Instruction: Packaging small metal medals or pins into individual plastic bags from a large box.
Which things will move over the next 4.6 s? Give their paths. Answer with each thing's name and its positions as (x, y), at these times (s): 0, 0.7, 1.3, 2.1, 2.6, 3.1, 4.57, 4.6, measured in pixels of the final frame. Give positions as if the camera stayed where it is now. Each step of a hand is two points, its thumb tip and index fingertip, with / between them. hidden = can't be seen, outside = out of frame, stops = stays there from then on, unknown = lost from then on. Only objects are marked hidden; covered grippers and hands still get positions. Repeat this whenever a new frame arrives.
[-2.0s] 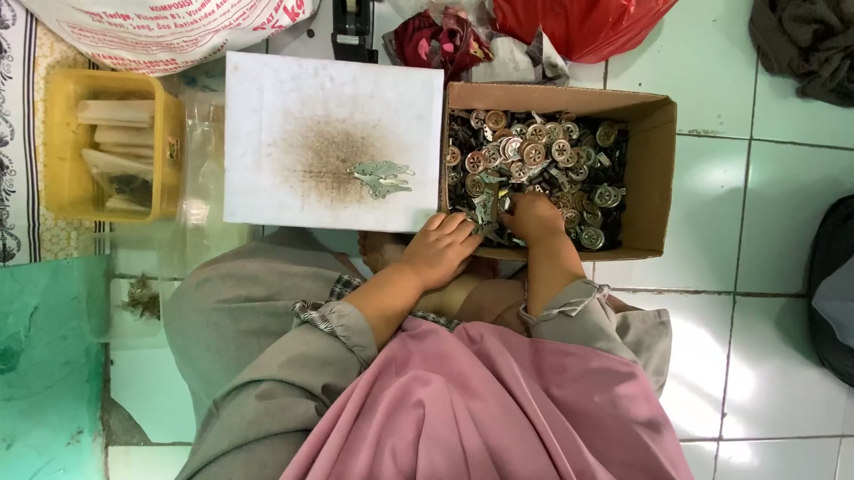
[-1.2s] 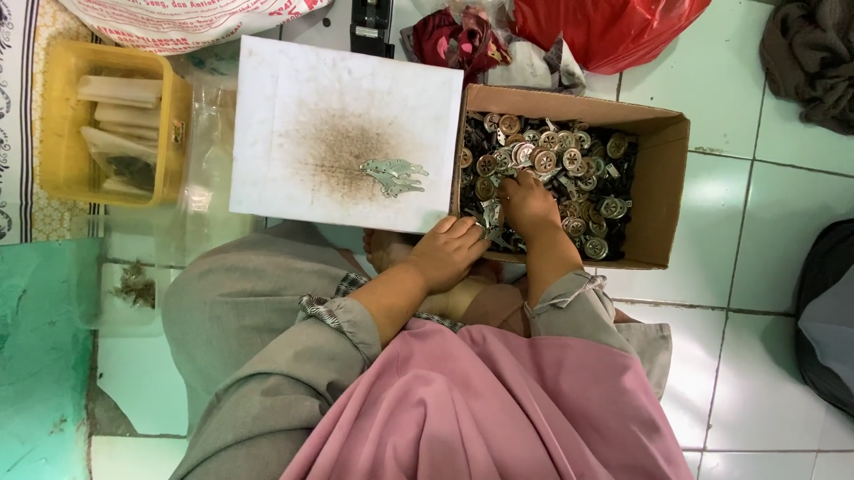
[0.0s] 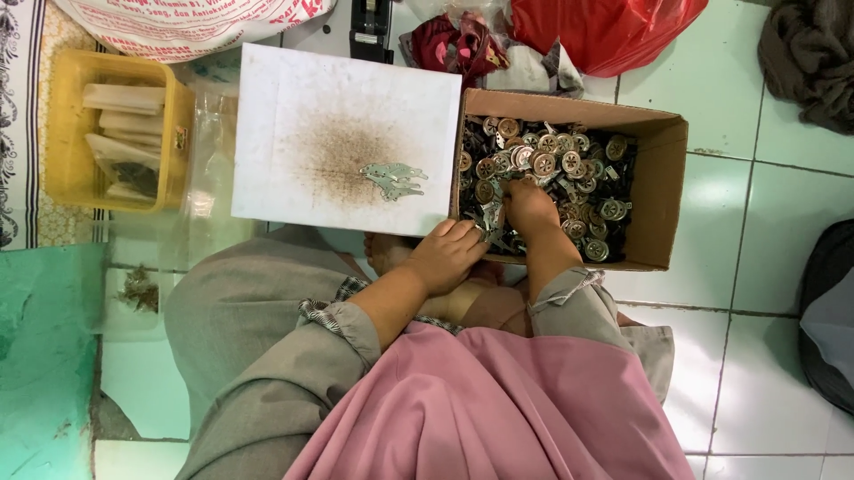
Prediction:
flat silver metal pin: hidden hidden (516, 200) (387, 151) (394, 157) hidden hidden hidden
left hand: (480, 250)/(487, 244) (479, 252)/(485, 245) (454, 263)/(470, 238) (381, 171)/(375, 149) (399, 184)/(394, 168) (475, 325)/(484, 307) (470, 307)/(473, 296) (470, 307)/(472, 296)
right hand: (506, 200)/(510, 197) (514, 199)/(519, 199) (516, 200)/(519, 199) (400, 145)/(398, 144) (406, 166)/(402, 159) (566, 201)/(563, 193) (556, 213)/(556, 208) (555, 213)/(555, 207)

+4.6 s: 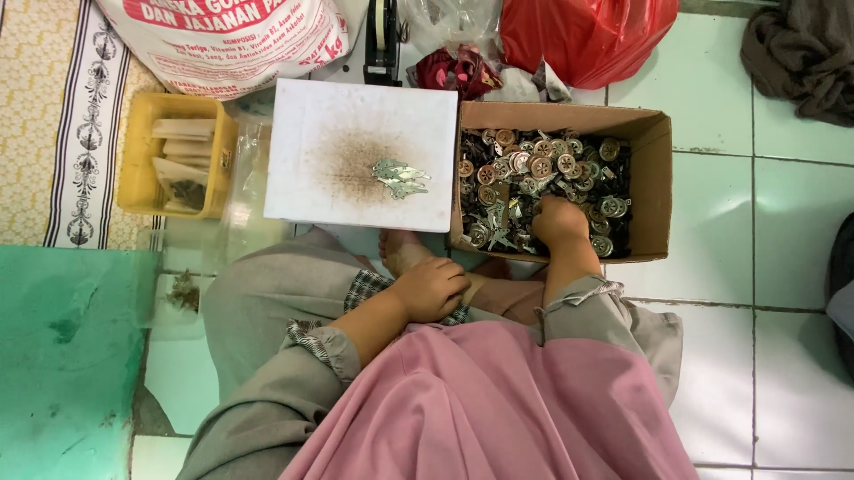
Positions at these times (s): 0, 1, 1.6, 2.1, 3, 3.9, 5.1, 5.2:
flat silver metal pin: hidden (440, 249) (409, 230) (386, 198) (388, 193) (395, 198) stops
left hand: (461, 294)/(463, 285) (442, 254)/(443, 246) (419, 228)/(415, 222) (392, 211)/(376, 190) (396, 199)/(387, 183) (402, 207)/(393, 188) (408, 227)/(401, 206) (426, 247)/(426, 227)
right hand: (542, 214)/(543, 211) (449, 250)/(444, 245) (422, 239)/(422, 231) (414, 192)/(408, 189) (401, 204)/(400, 198) (408, 221)/(409, 205) (484, 230)/(479, 220) (490, 240)/(489, 231)

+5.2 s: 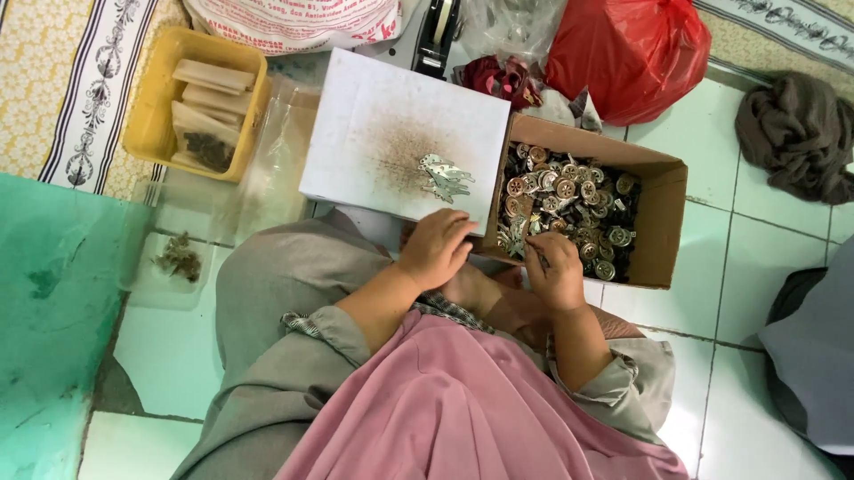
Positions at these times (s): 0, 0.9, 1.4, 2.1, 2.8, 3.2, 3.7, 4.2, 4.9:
left hand: (472, 243)/(478, 223) (488, 281)/(503, 260) (482, 256)/(491, 242) (450, 220)/(452, 198) (451, 221)/(453, 198) (453, 216)/(452, 185) (457, 214)/(456, 184) (476, 248)/(485, 225) (488, 265)/(496, 254)
right hand: (528, 246)/(528, 237) (528, 252)/(527, 239) (553, 242)/(551, 233) (552, 243)/(549, 235) (548, 243)/(545, 235) (546, 243)/(542, 235) (547, 244)/(544, 236) (549, 237)/(544, 229) (516, 249)/(514, 244)

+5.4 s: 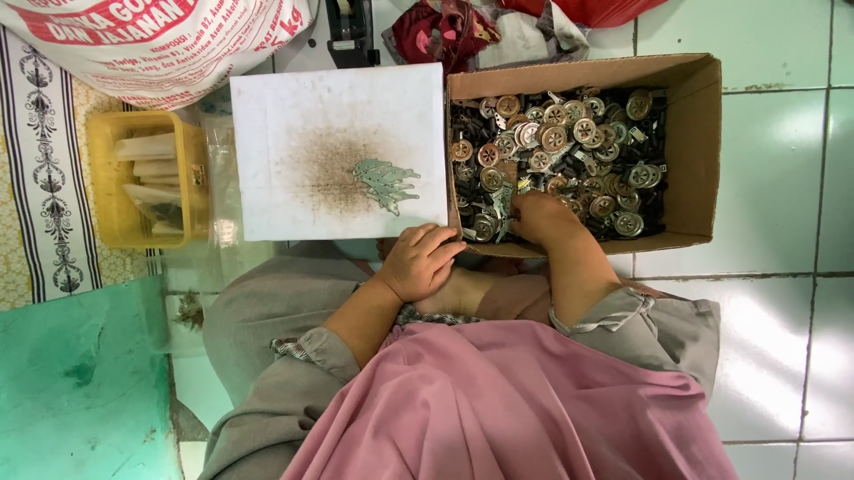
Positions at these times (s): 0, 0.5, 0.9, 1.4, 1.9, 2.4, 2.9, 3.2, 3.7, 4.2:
left hand: (456, 256)/(467, 243) (456, 256)/(467, 242) (457, 257)/(468, 244) (458, 258)/(468, 245) (459, 257)/(470, 246) (461, 257)/(472, 246) (462, 257)/(473, 246) (462, 257)/(473, 245) (464, 258)/(475, 245) (509, 231)/(512, 218)
right hand: (512, 225)/(516, 216) (522, 209)/(521, 204) (525, 207)/(522, 196) (518, 219)/(519, 205) (517, 221)/(521, 209) (520, 218)/(522, 206) (522, 215)/(523, 207) (522, 216)/(526, 209) (526, 218)/(528, 210) (529, 220)/(526, 206)

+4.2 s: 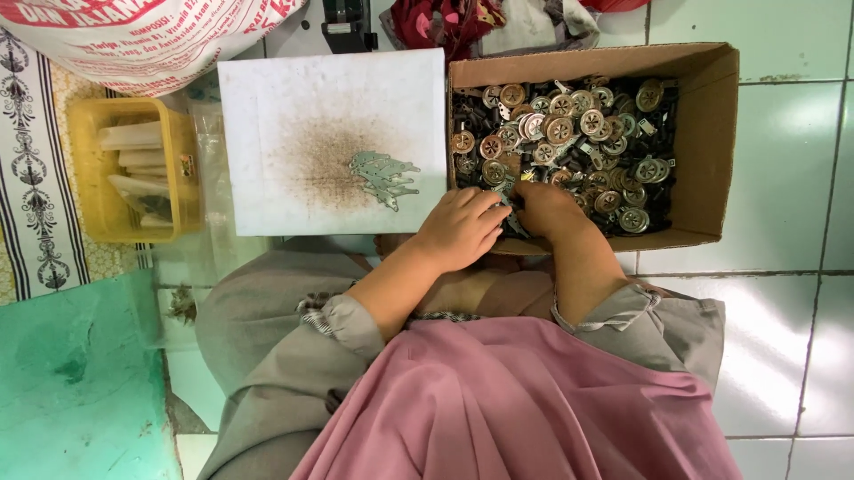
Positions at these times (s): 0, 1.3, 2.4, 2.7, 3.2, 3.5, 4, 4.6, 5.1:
small clear plastic bag: hidden hidden hidden hidden hidden (200, 283) (194, 280) (197, 324) (364, 339)
small silver metal piece: (507, 197) (482, 221) hidden hidden hidden hidden hidden hidden hidden
left hand: (502, 226)/(505, 212) (463, 231)/(468, 228) (180, 253)/(185, 252) (203, 249)/(206, 244) (201, 254)/(207, 250) (171, 281)/(181, 283) (173, 299)/(178, 295) (182, 301)/(150, 270) (310, 384)/(312, 387)
right hand: (521, 213)/(517, 199) (493, 227)/(495, 210) (224, 349)/(212, 350) (216, 355)/(205, 351) (234, 346)/(222, 338) (235, 311)/(236, 308) (192, 266)/(208, 260) (224, 368)/(220, 368) (410, 299)/(403, 302)

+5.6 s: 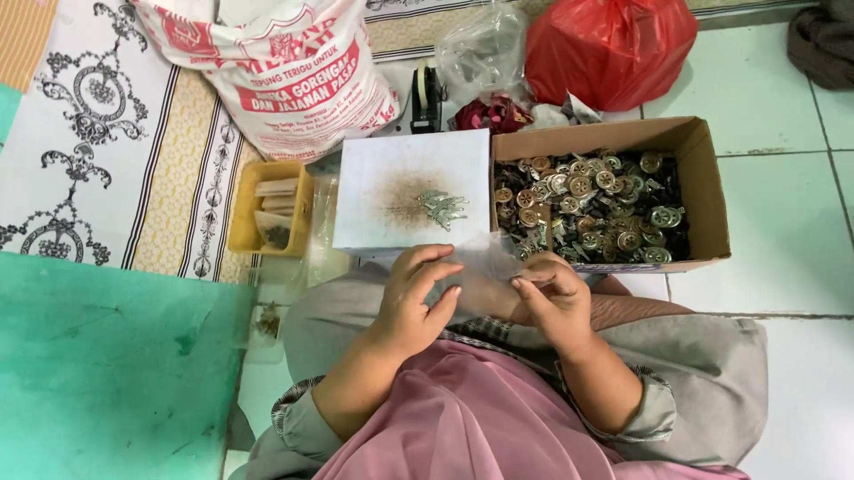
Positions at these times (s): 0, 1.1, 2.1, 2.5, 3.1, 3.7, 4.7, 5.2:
small clear plastic bag: (483, 272) (461, 283) (386, 294) (397, 293) (400, 291) (377, 300) (341, 316) (360, 329)
flat silver metal pin: hidden hidden hidden (436, 212) (428, 210) (382, 303) hidden hidden
left hand: (458, 283)/(464, 263) (449, 299)/(458, 294) (368, 312)/(382, 307) (377, 310)/(391, 302) (378, 309)/(392, 299) (369, 306)/(380, 295) (323, 322)/(339, 307) (343, 328)/(354, 313)
right hand: (509, 284)/(518, 280) (477, 324)/(474, 307) (440, 226)/(439, 219) (446, 224)/(443, 209) (439, 217)/(439, 212) (388, 304)/(383, 302) (450, 236)/(458, 222) (456, 219)/(457, 219)

